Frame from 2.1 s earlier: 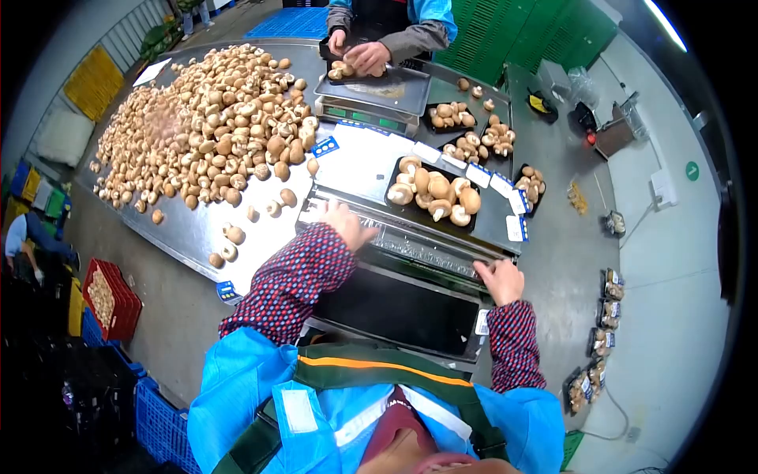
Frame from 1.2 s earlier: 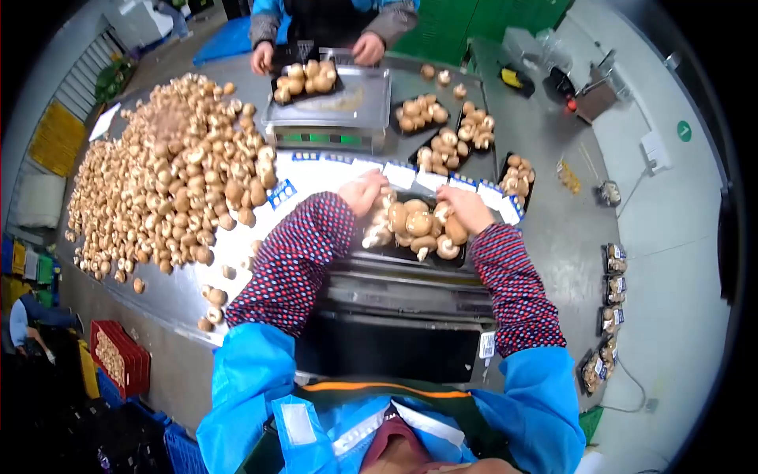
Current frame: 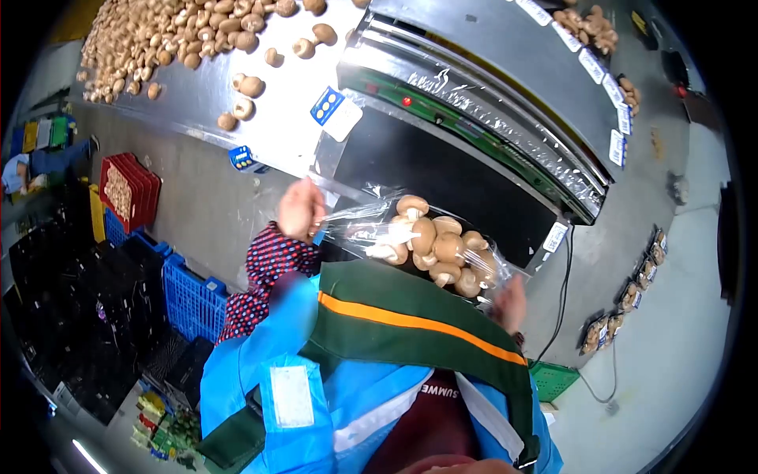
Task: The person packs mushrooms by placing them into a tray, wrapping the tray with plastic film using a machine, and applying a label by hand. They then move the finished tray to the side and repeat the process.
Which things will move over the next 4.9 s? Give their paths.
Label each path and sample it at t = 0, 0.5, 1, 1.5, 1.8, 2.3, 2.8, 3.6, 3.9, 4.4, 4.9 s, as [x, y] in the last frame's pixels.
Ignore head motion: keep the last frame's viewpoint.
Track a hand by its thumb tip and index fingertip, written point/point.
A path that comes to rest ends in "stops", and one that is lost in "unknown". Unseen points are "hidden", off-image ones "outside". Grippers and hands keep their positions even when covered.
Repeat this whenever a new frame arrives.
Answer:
black tray of mushrooms: [436, 246] [320, 238] [171, 218] [168, 186] [268, 169] [640, 301] [582, 352] [606, 368] stops
wrapped, labelled mushroom tray: [595, 334] [595, 334] [595, 334] [595, 334] [595, 334] [595, 334] [595, 334] [619, 345] [630, 356] stops
blue and white label: [335, 113] [335, 113] [328, 112] [177, 186] [244, 183] [629, 309] [582, 354] [602, 368] stops
clear plastic wrapping film: [409, 237] [427, 230] hidden hidden hidden hidden hidden hidden hidden hidden hidden
left hand: [327, 180]/[336, 195] [268, 210]/[337, 196] [176, 230]/[199, 187] [174, 189]/[200, 147] [226, 171]/[271, 125] [617, 287]/[624, 247] [612, 248]/[610, 247] [631, 259]/[628, 253] [635, 254]/[633, 243] [632, 266]/[631, 260] [632, 268]/[632, 261]
right hand: [517, 277]/[507, 284] [396, 279]/[392, 251] [313, 118]/[316, 98] [183, 174]/[180, 151] [283, 205]/[259, 142] [618, 294]/[608, 254] [571, 362]/[572, 354] [599, 326]/[609, 333] [616, 315]/[625, 325] [609, 316]/[619, 321] [631, 291]/[639, 304]

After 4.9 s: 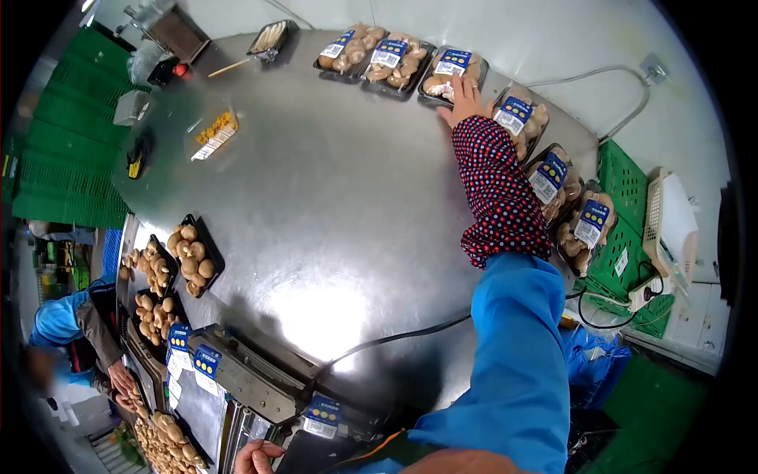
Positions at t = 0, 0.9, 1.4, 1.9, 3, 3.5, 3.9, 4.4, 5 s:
black tray of mushrooms: [587, 228] [588, 223] [589, 175] stops
black tray of mushrooms: [175, 441] [175, 441] [175, 441] [175, 441] [199, 443] stops
wrapped, labelled mushroom tray: [551, 182] [551, 182] [555, 155] [546, 159] stops
blue and white label: [591, 222] [597, 221] [597, 175] [597, 175] hidden hidden hidden hidden hidden
clear plastic wrapping film: hidden hidden hidden [262, 425] [262, 425] [262, 425] [257, 427] [270, 400] [270, 421]
left hand: [259, 452]/[259, 439] [248, 461]/[242, 446] outside/[224, 455] outside outside outside outside outside outside
right hand: [439, 108]/[456, 75] [560, 247]/[583, 219] [546, 170]/[545, 156] [229, 451]/[255, 473] [184, 457]/[178, 447] outside outside [237, 452]/[244, 443] outside

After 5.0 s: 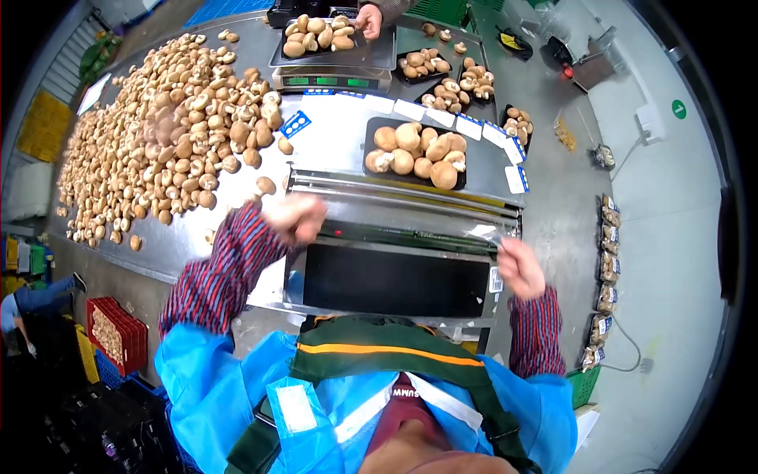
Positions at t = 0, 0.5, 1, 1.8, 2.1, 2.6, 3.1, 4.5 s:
black tray of mushrooms: [416, 153] [416, 153] [429, 194] [376, 338] [391, 355] [431, 234] [421, 251] [592, 203]
black tray of mushrooms: [319, 36] [319, 36] [319, 36] [319, 36] [319, 36] [319, 36] [319, 36] [308, 115]
blue and white label: [496, 280] [496, 280] [496, 280] [496, 280] [496, 280] [505, 278] [443, 262] [598, 202]
clear plastic wrapping film: [409, 223] [417, 149] [426, 197] [375, 342] [382, 356] hidden hidden hidden
left hand: [323, 206]/[313, 221] [380, 108]/[384, 107] [379, 142]/[389, 172] [333, 304]/[346, 313] [380, 327]/[404, 313] [437, 248]/[456, 240] [386, 244]/[435, 237] [365, 113]/[367, 83]
right hand: [506, 240]/[508, 250] [459, 117]/[454, 111] [490, 167]/[465, 182] [425, 335]/[425, 337] [416, 346]/[407, 343] [517, 281]/[508, 283] [454, 264]/[458, 248] [582, 199]/[593, 197]

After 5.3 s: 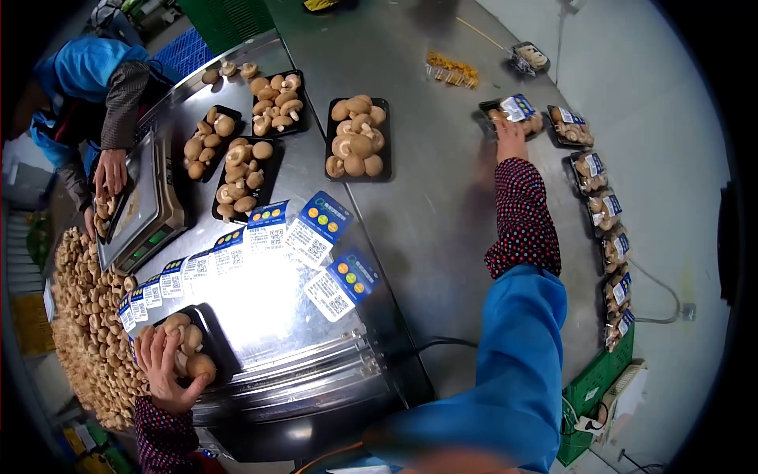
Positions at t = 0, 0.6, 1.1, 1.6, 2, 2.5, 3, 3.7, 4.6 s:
black tray of mushrooms: [513, 117] [534, 134] stops
black tray of mushrooms: [186, 350] [179, 358] [209, 339] [206, 337] [206, 337] [206, 337] [203, 396] [289, 468] outside
clear plastic wrapping film: hidden [269, 390] [269, 390] [256, 386] [244, 397] [221, 280] [231, 361] [296, 451] hidden
left hand: [202, 375]/[174, 332] [173, 395]/[131, 354] [203, 376]/[148, 336] [190, 417]/[179, 413] [180, 432]/[182, 437] [142, 300]/[149, 290] [134, 395]/[157, 386] [223, 465]/[237, 470] outside
right hand: [501, 140]/[498, 120] [419, 205]/[409, 174] [212, 369]/[192, 338] [289, 397]/[312, 390] [291, 428]/[302, 433] [195, 266]/[196, 262] [214, 381]/[226, 364] [344, 466]/outside [110, 407]/[102, 399]

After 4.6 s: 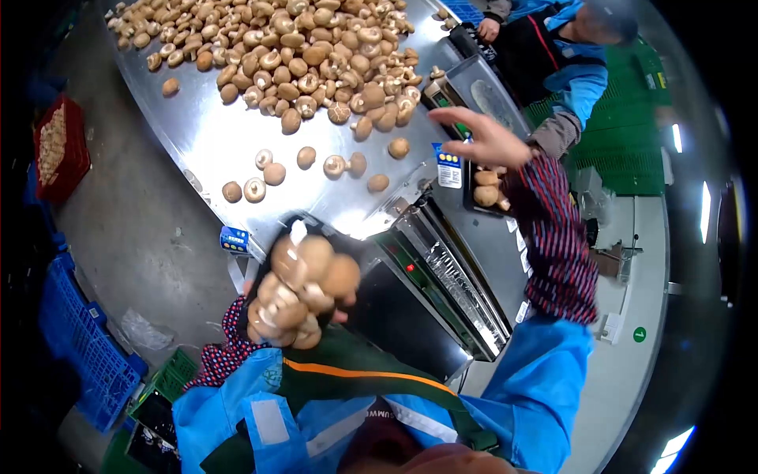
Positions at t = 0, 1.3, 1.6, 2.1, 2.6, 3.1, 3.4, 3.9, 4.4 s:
black tray of mushrooms: [301, 287] [444, 321] [485, 370] [517, 381] [523, 365] stops
black tray of mushrooms: [489, 187] [489, 187] [489, 187] [482, 180] [501, 242] [505, 267] [499, 259] stops
blue and white label: [449, 165] [413, 288] [468, 373] [519, 380] [528, 367] stops
clear plastic wrapping film: hidden hidden [463, 304] [463, 304] [463, 304] [463, 304] [455, 296] [463, 304] [483, 245]
left hand: [265, 271]/[340, 283] [472, 293]/[486, 291] [491, 363]/[497, 366] [511, 182]/[526, 169] [530, 267]/[540, 242] [519, 289]/[543, 262] [458, 266]/[453, 244] [463, 283]/[445, 287] [517, 218]/[514, 219]
right hand: [447, 146]/[433, 113] [422, 407]/[423, 392] [483, 389]/[483, 369] [517, 389]/[511, 389] [518, 365]/[519, 365] [529, 333]/[535, 326] [494, 333]/[496, 340] [510, 362]/[507, 373] [536, 257]/[530, 252]

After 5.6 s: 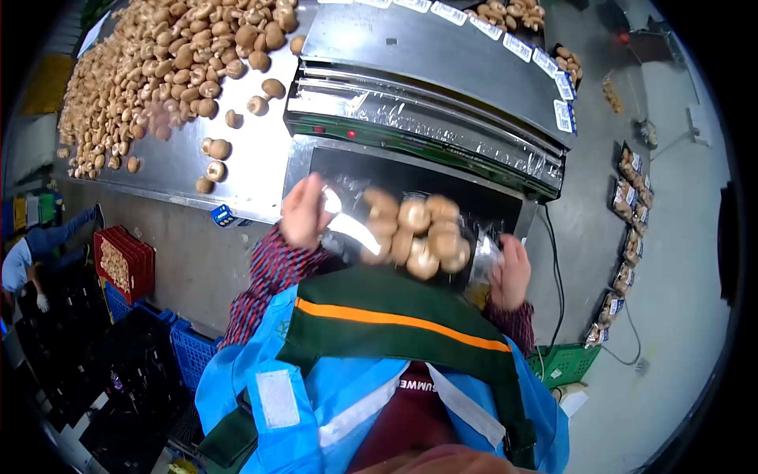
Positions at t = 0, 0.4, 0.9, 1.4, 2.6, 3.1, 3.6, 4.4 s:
black tray of mushrooms: [411, 233] [404, 282] [403, 216] [377, 127] [592, 258] [613, 235] [639, 231] [639, 231]
black tray of mushrooms: outside outside outside outside outside [314, 26] [452, 75] [457, 72]
blue and white label: [565, 116] [565, 116] [565, 116] [618, 124] [603, 262] [618, 238] [645, 234] [645, 234]
clear plastic wrapping film: [409, 233] [407, 283] [444, 143] stops
left hand: [318, 179]/[331, 193] [389, 252]/[402, 250] [369, 199]/[426, 213] [372, 120]/[414, 127] [495, 52]/[516, 18] [431, 29]/outside [478, 79]/[502, 43] [423, 52]/outside
right hand: [506, 240]/[496, 239] [427, 274]/[421, 265] [602, 147]/[591, 142] [618, 140]/[626, 131] [600, 271]/[597, 270] [608, 236]/[606, 241] [610, 157]/[608, 142] [507, 100]/[519, 91]

